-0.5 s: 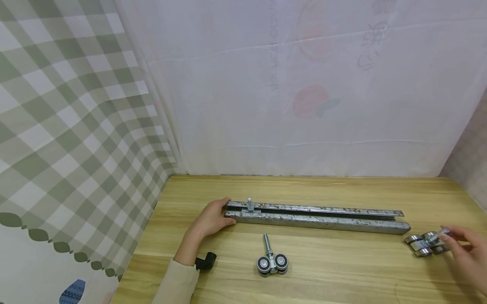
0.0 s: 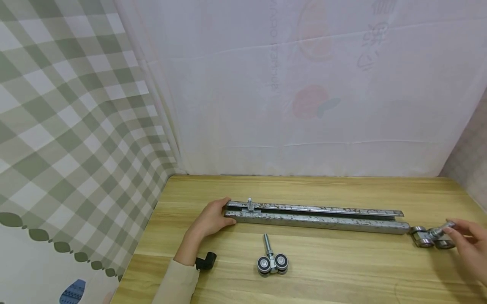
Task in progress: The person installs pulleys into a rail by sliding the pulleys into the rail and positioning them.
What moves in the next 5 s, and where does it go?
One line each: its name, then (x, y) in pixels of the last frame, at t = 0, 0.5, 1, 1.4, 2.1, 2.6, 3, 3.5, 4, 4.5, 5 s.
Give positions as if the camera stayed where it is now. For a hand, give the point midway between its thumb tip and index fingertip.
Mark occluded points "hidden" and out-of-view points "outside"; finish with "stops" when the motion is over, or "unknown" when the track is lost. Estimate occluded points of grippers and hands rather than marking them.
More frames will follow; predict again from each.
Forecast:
four-wheel metal pulley with bolt: (433, 236) (428, 230) (423, 226) (419, 224) (410, 222) (401, 219) (398, 218) (388, 218) (377, 217) (371, 217) (362, 216)
right hand: (456, 221) (452, 215) (445, 211) (443, 209) (431, 212) (418, 212) (414, 212) (403, 212) (393, 211) (385, 212) (376, 212)

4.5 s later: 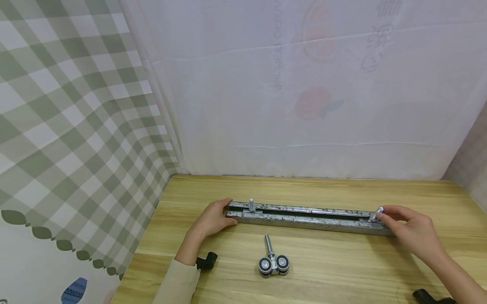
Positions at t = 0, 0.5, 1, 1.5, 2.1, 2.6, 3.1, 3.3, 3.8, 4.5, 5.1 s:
four-wheel metal pulley with bolt: (373, 219) (364, 218) (360, 218) (355, 217) (348, 217) (343, 216) (338, 216) (334, 216) (327, 215) (321, 214) (313, 214)
right hand: (387, 214) (378, 214) (374, 213) (368, 214) (360, 212) (353, 212) (347, 211) (344, 212) (336, 211) (330, 211) (322, 210)

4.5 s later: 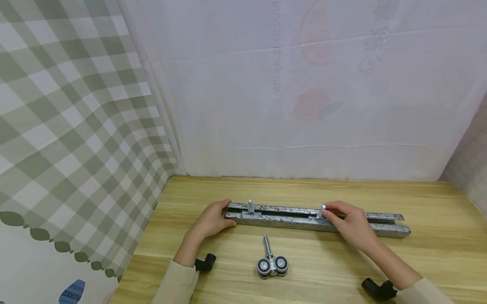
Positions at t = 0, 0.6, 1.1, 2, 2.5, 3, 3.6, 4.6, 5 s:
four-wheel metal pulley with bolt: (320, 215) (311, 214) (306, 214) stops
right hand: (328, 212) (321, 211) (314, 211) (315, 206) (297, 215) (278, 234) (272, 247) (286, 248) (287, 253)

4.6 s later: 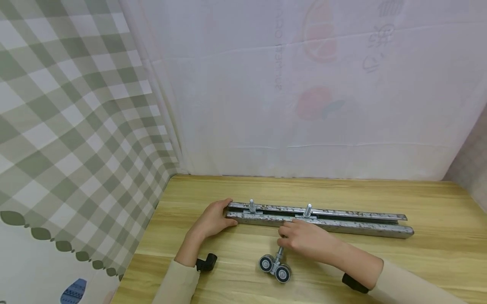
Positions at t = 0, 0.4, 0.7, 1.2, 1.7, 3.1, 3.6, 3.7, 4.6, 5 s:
four-wheel metal pulley with bolt: (276, 265) (275, 267) (274, 266) (277, 267) (279, 265) (307, 258) (318, 257) (321, 256) (333, 255) (339, 254)
right hand: (288, 248) (289, 253) (284, 262) (283, 267) (286, 264) (317, 256) (329, 254) (331, 254) (347, 248) (354, 248)

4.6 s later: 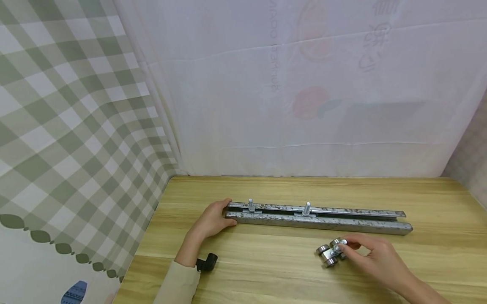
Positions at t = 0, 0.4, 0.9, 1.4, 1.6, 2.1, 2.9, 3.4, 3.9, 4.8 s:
four-wheel metal pulley with bolt: (333, 253) (338, 251) (348, 251) (362, 250) (367, 249) (379, 249) (392, 249) (402, 247) (409, 245) (424, 240)
right hand: (346, 246) (353, 246) (366, 245) (380, 246) (387, 246) (399, 245) (416, 243) (429, 238) (440, 234) (452, 227)

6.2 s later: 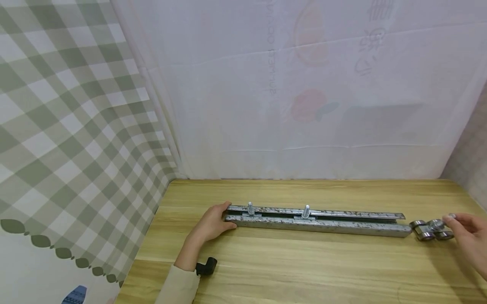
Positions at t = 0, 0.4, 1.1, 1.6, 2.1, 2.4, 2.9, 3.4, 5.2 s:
four-wheel metal pulley with bolt: (432, 229) (427, 226) (419, 225) (414, 225) (409, 223) (405, 222) (402, 221) (398, 222) (381, 220)
right hand: (461, 218) (453, 216) (446, 213) (439, 213) (430, 215) (426, 215) (422, 216) (417, 216) (396, 213)

